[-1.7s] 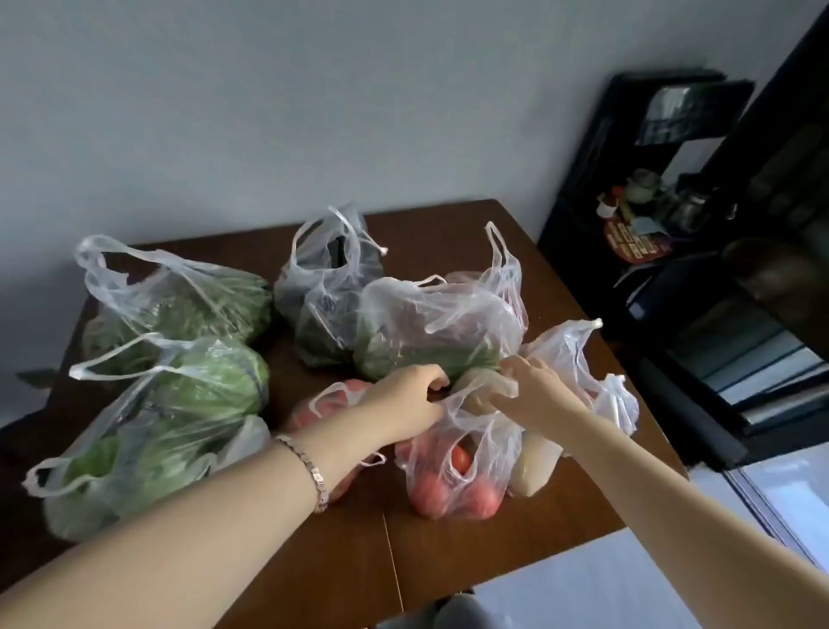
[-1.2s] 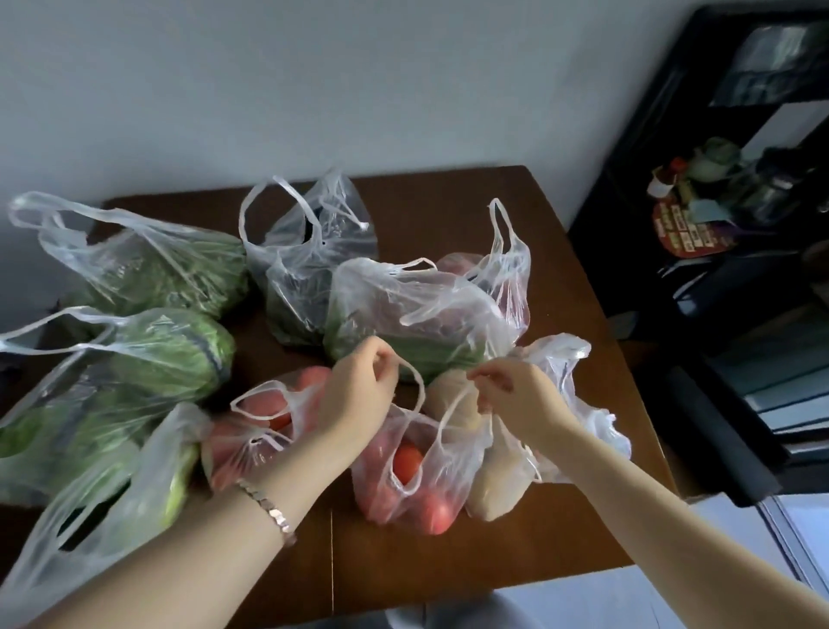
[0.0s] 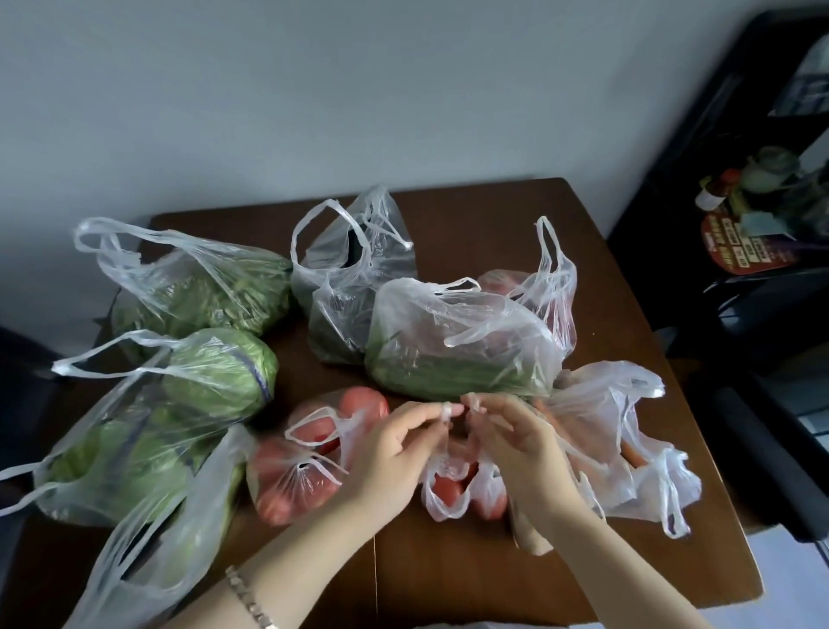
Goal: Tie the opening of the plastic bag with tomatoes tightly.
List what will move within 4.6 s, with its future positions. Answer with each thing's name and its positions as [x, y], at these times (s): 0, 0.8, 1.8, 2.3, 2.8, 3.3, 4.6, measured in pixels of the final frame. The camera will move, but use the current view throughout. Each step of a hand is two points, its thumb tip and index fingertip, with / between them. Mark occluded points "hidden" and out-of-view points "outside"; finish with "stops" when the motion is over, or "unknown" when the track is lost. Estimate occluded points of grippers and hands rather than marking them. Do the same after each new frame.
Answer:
small plastic bag of tomatoes: [464, 484] [475, 480] [456, 463] [463, 461] [465, 475] [462, 486] [459, 484]
left hand: [443, 422]/[463, 406] [473, 436]/[458, 446] [391, 405]/[388, 401] [376, 389]/[384, 402] [462, 437]/[458, 413] [461, 420]/[464, 457] [457, 450]/[459, 444]
right hand: [472, 417]/[459, 406] [480, 410]/[472, 431] [486, 434]/[480, 462] [530, 434]/[509, 441] [482, 402]/[474, 415] [455, 465]/[442, 450] [460, 450]/[453, 456]

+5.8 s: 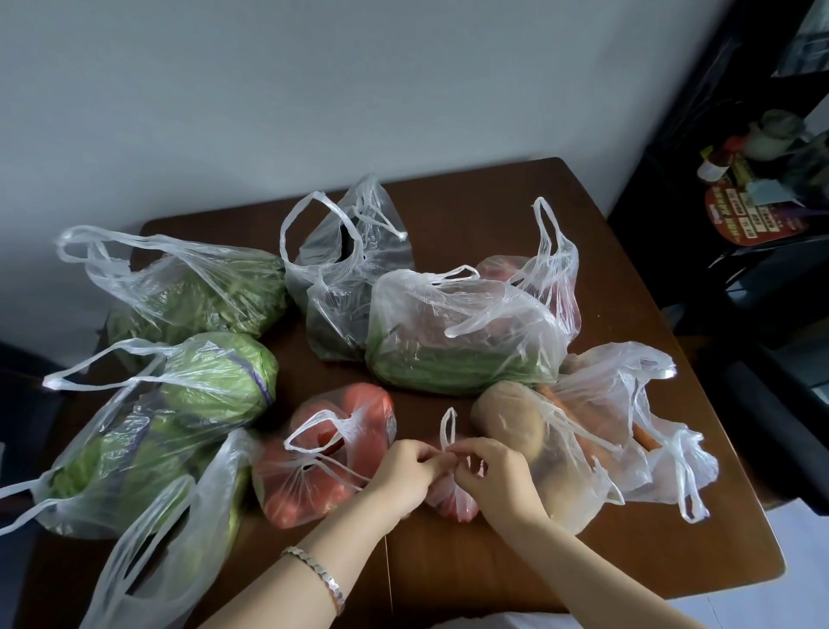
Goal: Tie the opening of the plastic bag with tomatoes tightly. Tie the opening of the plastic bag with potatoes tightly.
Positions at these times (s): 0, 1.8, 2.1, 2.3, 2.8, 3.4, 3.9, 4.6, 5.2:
small plastic bag of tomatoes: [453, 493] [480, 483] stops
plastic bag of potatoes: [544, 451] [564, 481] [568, 450] [555, 433] [547, 432] [547, 441] [546, 450] [544, 455] [540, 454]
left hand: [454, 445]/[455, 457] [553, 423]/[574, 399] [517, 352]/[515, 379] [463, 351]/[469, 382] [485, 364]/[498, 348] [510, 371]/[508, 392] [521, 402]/[542, 392] [540, 407]/[529, 406] [529, 403]/[529, 413]

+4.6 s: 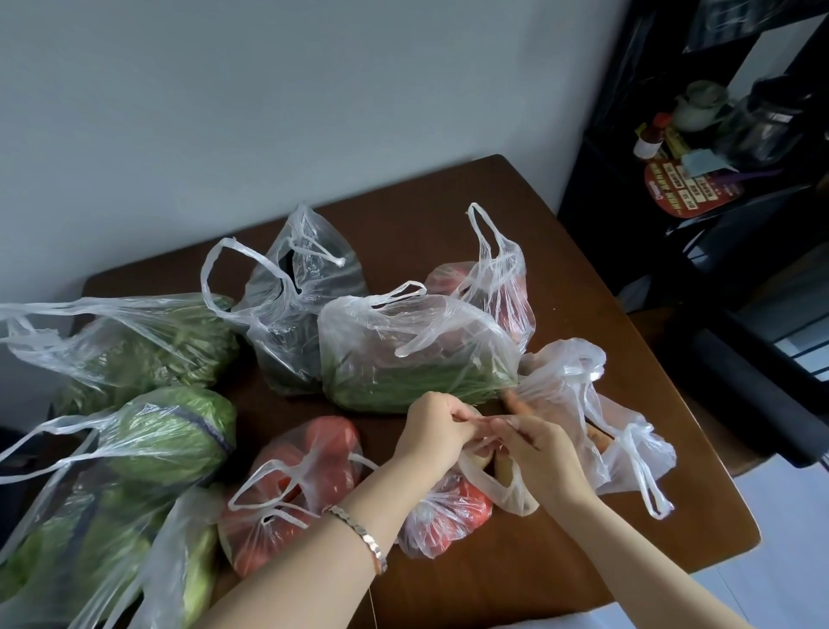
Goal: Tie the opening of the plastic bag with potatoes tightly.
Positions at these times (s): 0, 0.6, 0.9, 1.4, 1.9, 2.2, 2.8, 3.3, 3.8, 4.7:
plastic bag of potatoes: [499, 472] [494, 471] [494, 468] [483, 449] [487, 447] [494, 459] [476, 453] [480, 462] [488, 464] [491, 465]
left hand: [494, 420]/[485, 419] [483, 417]/[483, 428] [481, 417]/[488, 426] [431, 387]/[428, 389] [445, 391]/[451, 395] [479, 406]/[495, 414] [458, 393]/[474, 405] [502, 403]/[502, 424] [489, 437]/[489, 427] [494, 430]/[498, 429]
right hand: [492, 422]/[475, 433] [486, 445]/[475, 430] [498, 443]/[481, 431] [512, 438]/[511, 471] [514, 406]/[500, 414] [504, 390]/[498, 388] [483, 420]/[473, 420] [479, 440]/[466, 447] [487, 435]/[478, 447] [498, 426]/[487, 436]

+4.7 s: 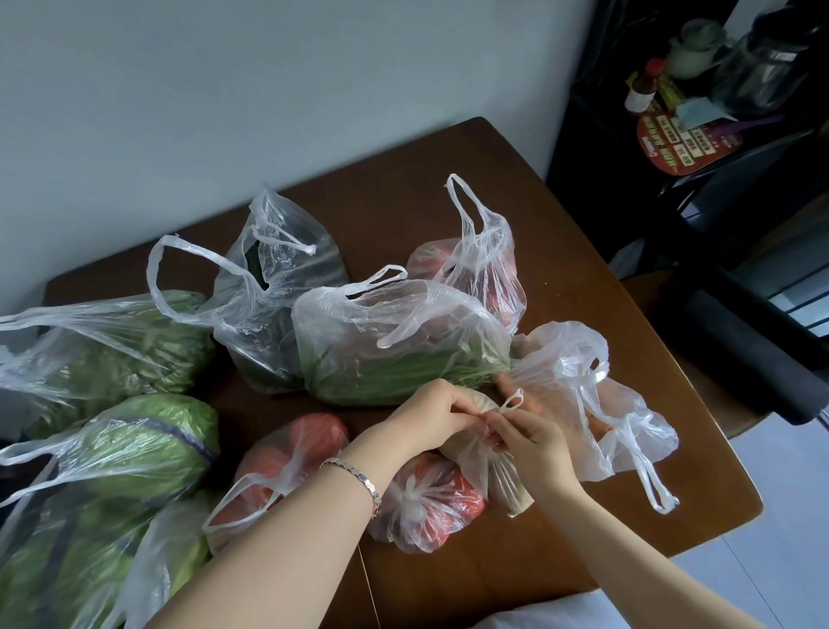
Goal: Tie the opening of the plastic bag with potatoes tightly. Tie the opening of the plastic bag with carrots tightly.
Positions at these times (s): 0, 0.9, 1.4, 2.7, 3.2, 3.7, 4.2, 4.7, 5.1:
plastic bag of potatoes: [484, 457] [469, 451] [481, 459] [505, 466] stops
plastic bag of carrots: [586, 402] [586, 402] [586, 402] [563, 397] [603, 416] [622, 363] [645, 359] [637, 415] [635, 419]
left hand: [486, 420]/[490, 417] [474, 425]/[474, 428] [462, 419]/[467, 417] [482, 376]/[493, 337] [624, 314]/[620, 328] [570, 297]/[575, 316] [607, 239]/[637, 256] [626, 345]/[654, 328] [658, 352]/[651, 336]
right hand: [490, 415]/[480, 427] [470, 432]/[460, 412] [471, 432]/[481, 431] [537, 391]/[549, 373] [651, 377]/[636, 374] [722, 273]/[701, 273] [733, 243]/[701, 310] [674, 333]/[679, 339] [686, 351]/[709, 357]

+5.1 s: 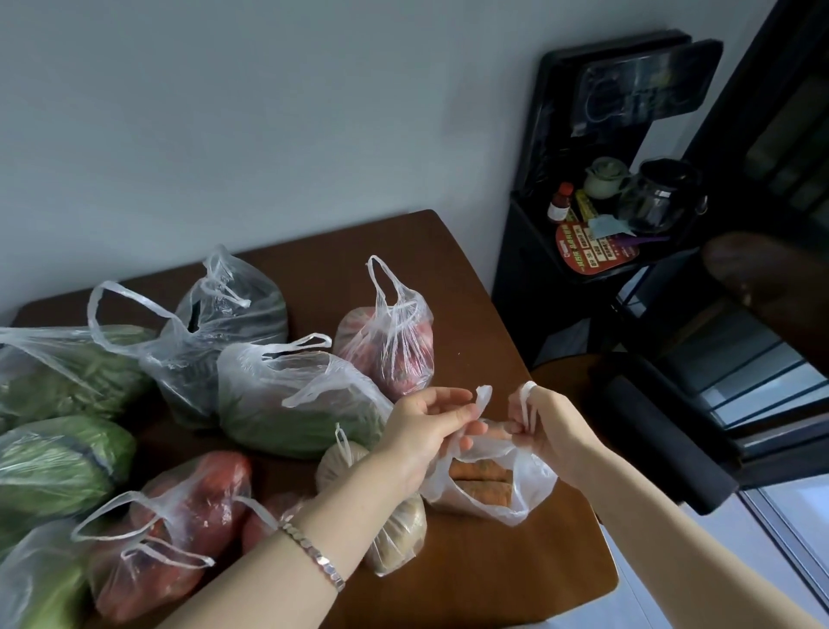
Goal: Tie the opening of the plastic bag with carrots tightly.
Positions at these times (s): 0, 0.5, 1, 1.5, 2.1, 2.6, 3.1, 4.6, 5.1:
plastic bag of carrots: [490, 477] [492, 475] [487, 473] [483, 478] [483, 476] [480, 468] [474, 462] [471, 471] [482, 474]
left hand: [480, 413]/[475, 399] [510, 389]/[511, 399] [471, 374]/[490, 389] [491, 396]/[490, 408] [481, 399]/[462, 412] [463, 407]/[461, 422] [400, 393]/[407, 392] [471, 365]/[493, 386] [477, 425]/[476, 433]
right hand: [520, 417]/[524, 422] [489, 406]/[490, 401] [501, 393]/[492, 386] [502, 394]/[480, 411] [488, 436]/[480, 411] [518, 395]/[501, 403] [547, 418]/[568, 426] [462, 443]/[475, 461] [473, 422]/[464, 445]

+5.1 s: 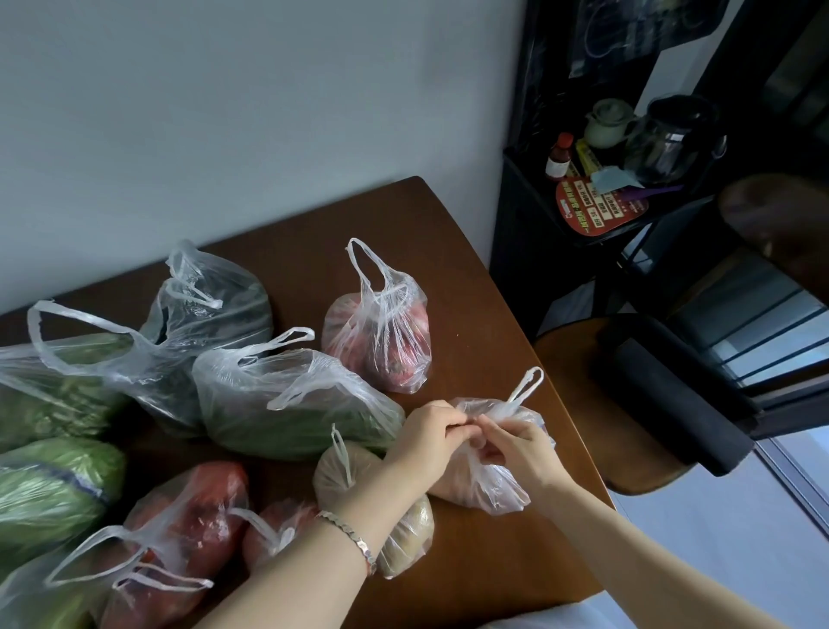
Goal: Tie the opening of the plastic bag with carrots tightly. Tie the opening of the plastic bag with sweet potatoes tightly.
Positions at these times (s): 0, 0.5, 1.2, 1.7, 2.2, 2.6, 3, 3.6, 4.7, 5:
plastic bag of sweet potatoes: [380, 332] [380, 332] [380, 332] [380, 332] [380, 332] [380, 332] [380, 332] [384, 332] [462, 357] [468, 368]
left hand: [480, 420]/[480, 428] [472, 425]/[470, 425] [471, 429]/[467, 429] [466, 428]/[469, 424] [464, 431]/[470, 436] [453, 430]/[453, 434] [369, 317]/[378, 312] [355, 301]/[362, 306] [423, 318]/[422, 336] [429, 318]/[444, 310]
right hand: [475, 417]/[467, 444] [469, 425]/[479, 402] [474, 438]/[461, 433] [484, 453]/[457, 440] [476, 469]/[479, 459] [474, 473]/[479, 487] [423, 315]/[422, 311] [425, 262]/[409, 269] [504, 315]/[521, 333] [478, 321]/[478, 313]

